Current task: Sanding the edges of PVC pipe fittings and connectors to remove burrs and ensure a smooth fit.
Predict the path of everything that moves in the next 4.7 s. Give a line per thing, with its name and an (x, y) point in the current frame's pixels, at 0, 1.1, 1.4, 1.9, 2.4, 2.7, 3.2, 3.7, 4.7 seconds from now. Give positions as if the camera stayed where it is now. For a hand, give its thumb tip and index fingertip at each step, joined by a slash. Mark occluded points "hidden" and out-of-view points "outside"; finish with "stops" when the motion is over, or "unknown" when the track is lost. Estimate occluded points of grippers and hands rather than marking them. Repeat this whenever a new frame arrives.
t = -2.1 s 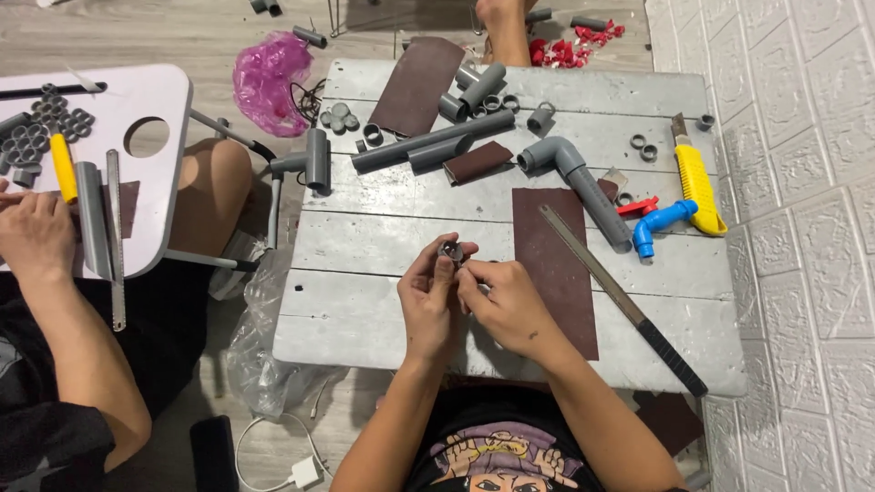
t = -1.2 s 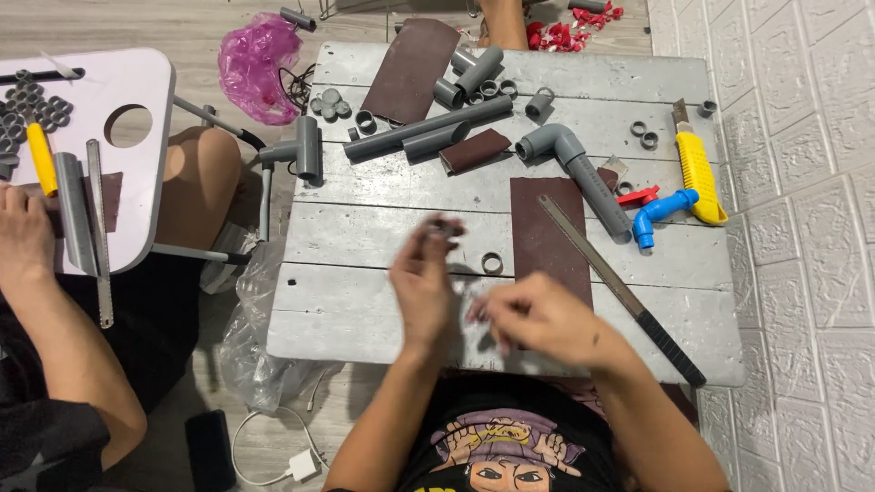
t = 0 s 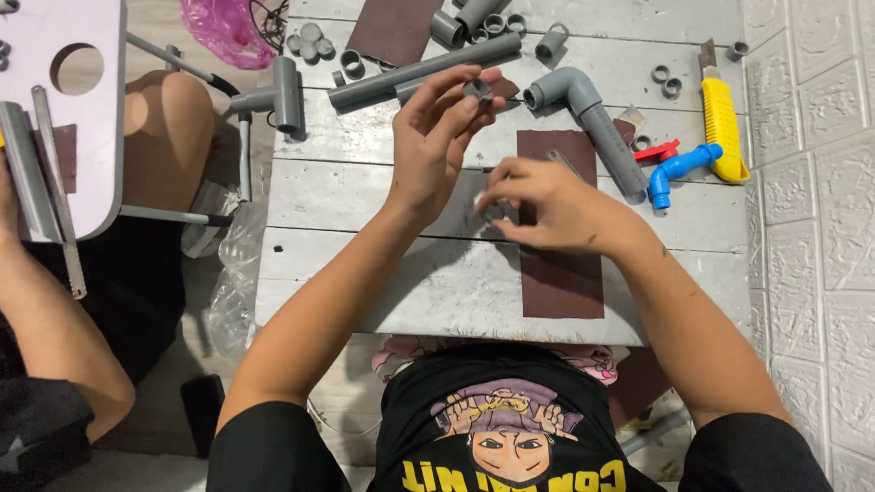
small gray PVC ring: (477, 93) (511, 129) (510, 129) (503, 134) (499, 134) (503, 132) (504, 136) (502, 130) (507, 145)
small gray PVC ring: (495, 212) (527, 134) (525, 133) (520, 139) (517, 136) (519, 135) (523, 138) (522, 138) (522, 145)
left hand: (471, 107)/(475, 73) (510, 147)/(511, 109) (513, 143)/(514, 108) (516, 148)/(515, 116) (516, 147)/(513, 117) (517, 152)/(515, 113) (511, 151)/(517, 112) (505, 148)/(504, 112) (521, 155)/(528, 120)
right hand: (503, 226)/(481, 215) (523, 150)/(532, 120) (519, 140)/(534, 107) (520, 145)/(527, 129) (519, 140)/(524, 131) (525, 129)/(528, 119) (527, 129)/(526, 114) (523, 147)/(520, 116) (522, 150)/(520, 135)

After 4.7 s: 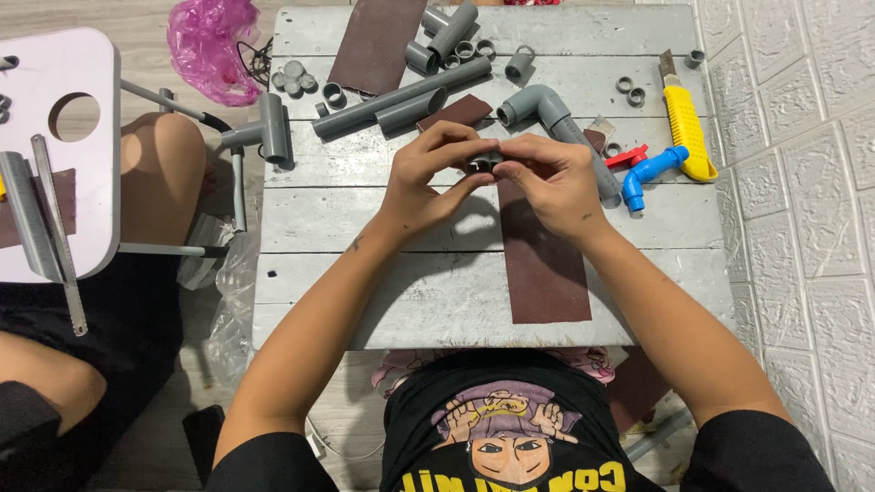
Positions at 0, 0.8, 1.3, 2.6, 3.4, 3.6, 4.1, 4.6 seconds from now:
small gray PVC ring: (479, 161) (476, 168) (480, 170) (469, 173) (477, 160) (471, 161) (463, 159) (458, 147)
small gray PVC ring: (494, 160) (490, 172) (498, 168) (486, 178) (487, 174) (483, 172) (478, 162) hidden
left hand: (493, 170)/(496, 137) (483, 167)/(493, 146) (486, 161)/(492, 153) (488, 176)/(484, 167) (481, 174)/(487, 139) (478, 170)/(481, 146) (467, 164)/(473, 144) (466, 157)/(460, 142)
right hand: (496, 165)/(493, 151) (488, 179)/(489, 162) (492, 165)/(492, 152) (487, 171)/(486, 169) (486, 171)/(489, 169) (482, 170)/(487, 170) (475, 166)/(484, 156) (508, 140)/(497, 138)

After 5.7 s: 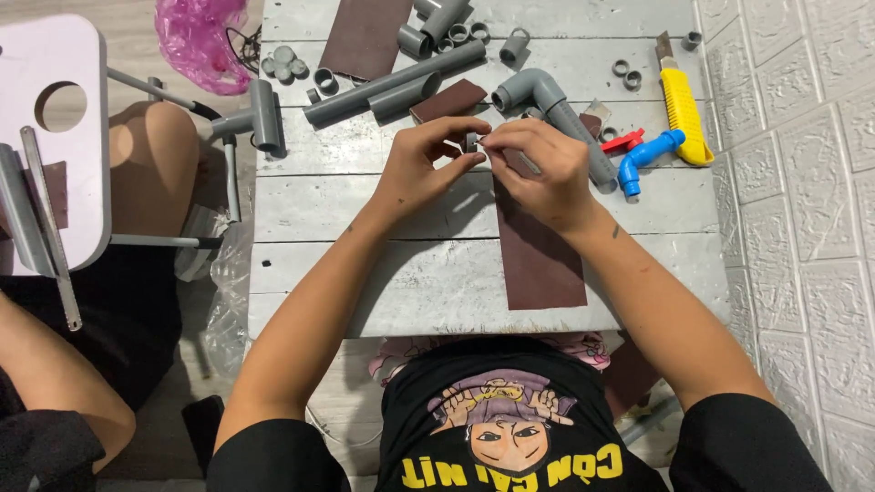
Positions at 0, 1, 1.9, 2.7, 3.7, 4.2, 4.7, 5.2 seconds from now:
small gray PVC ring: (469, 142) (449, 131) (472, 120) (457, 108) (450, 108) (459, 98) (479, 87) (481, 93)
tiny thin roll of brown sandpaper: (481, 139) (481, 136) (483, 130) (467, 117) (461, 116) (472, 113) (489, 98) (485, 106)
left hand: (482, 155)/(487, 123) (464, 137)/(470, 109) (475, 140)/(479, 99) (466, 118)/(467, 84) (456, 114)/(458, 86) (464, 102)/(469, 77) (474, 88)/(484, 67) (475, 84)/(483, 68)
right hand: (491, 141)/(483, 142) (490, 139)/(493, 141) (485, 140)/(489, 147) (471, 126)/(470, 154) (465, 133)/(466, 158) (470, 128)/(475, 161) (490, 112)/(487, 134) (492, 116)/(478, 148)

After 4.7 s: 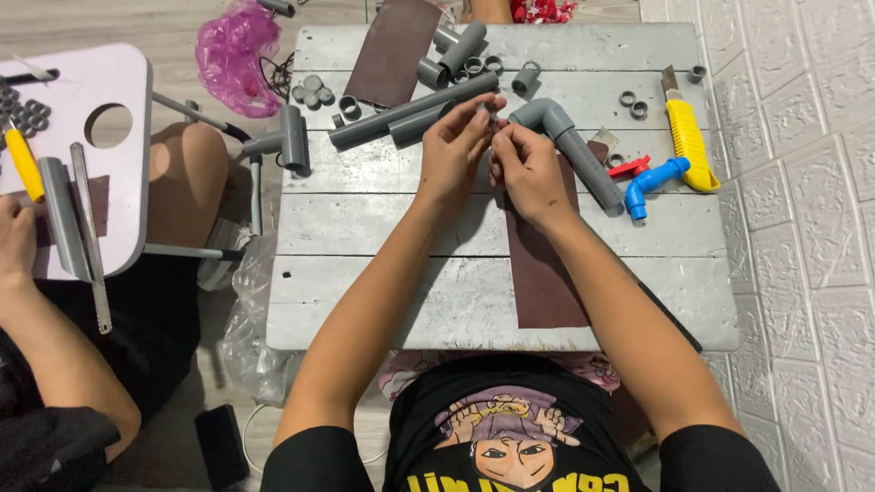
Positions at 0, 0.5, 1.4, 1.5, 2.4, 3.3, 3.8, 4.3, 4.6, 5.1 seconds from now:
right hand: (497, 138)/(494, 159) (499, 141)/(486, 171) (493, 140)/(486, 174) (500, 132)/(492, 172) (487, 139)/(487, 163) (491, 129)/(493, 157) (502, 125)/(494, 165) (500, 129)/(492, 165) (494, 134)/(492, 158) (495, 134)/(493, 157)

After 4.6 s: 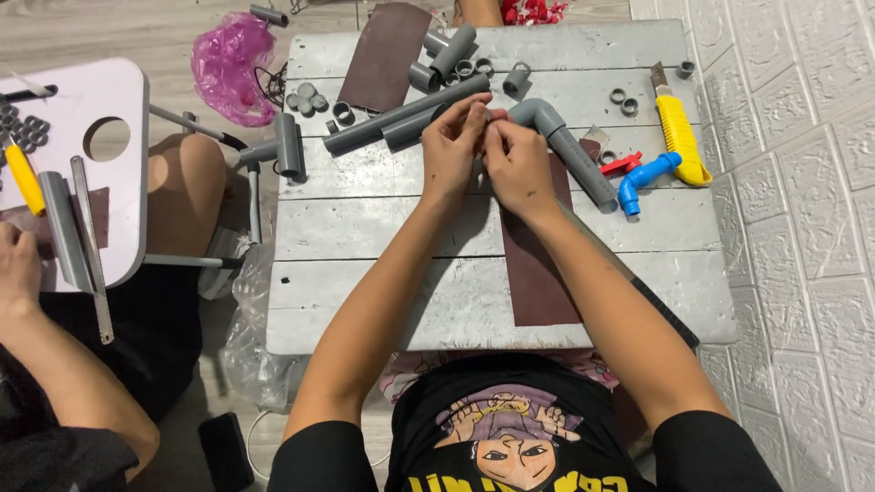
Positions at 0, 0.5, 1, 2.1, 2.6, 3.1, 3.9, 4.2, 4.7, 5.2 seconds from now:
small gray PVC ring: (487, 116) hidden hidden hidden hidden hidden hidden (464, 101) (490, 119) (494, 116)
left hand: (482, 109)/(491, 98) (485, 103)/(493, 94) (484, 105)/(491, 95) (487, 102)/(491, 92) (496, 106)/(500, 93) (489, 105)/(497, 95) (489, 103)/(496, 92) (455, 95)/(469, 90) (483, 104)/(494, 101) (475, 100)/(486, 90)

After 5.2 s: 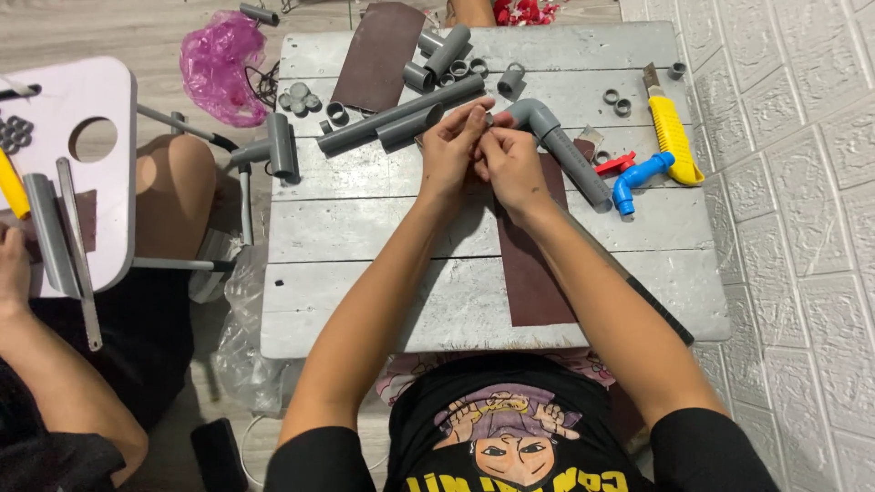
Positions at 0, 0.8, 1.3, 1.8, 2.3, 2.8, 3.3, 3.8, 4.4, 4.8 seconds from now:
small gray PVC ring: (487, 119) (491, 122) (486, 121) (485, 124) (482, 116) (457, 100) (465, 141) (472, 159) (475, 177) (471, 178)
tiny thin roll of brown sandpaper: (488, 129) (492, 130) (488, 129) (486, 129) (484, 130) (476, 146) (548, 66) (534, 106) (493, 180) (488, 179)
left hand: (468, 104)/(478, 93) (475, 107)/(504, 111) (475, 113)/(491, 107) (472, 118)/(487, 112) (471, 105)/(485, 97) (440, 95)/(462, 84) (433, 125)/(464, 118) (447, 144)/(483, 139) (496, 184)/(505, 140) (491, 179)/(498, 167)
right hand: (481, 137)/(475, 161) (498, 132)/(491, 171) (491, 135)/(483, 171) (486, 136)/(479, 170) (485, 139)/(477, 169) (476, 158)/(474, 189) (549, 79)/(534, 77) (539, 110)/(522, 116) (501, 175)/(499, 178) (495, 175)/(498, 184)

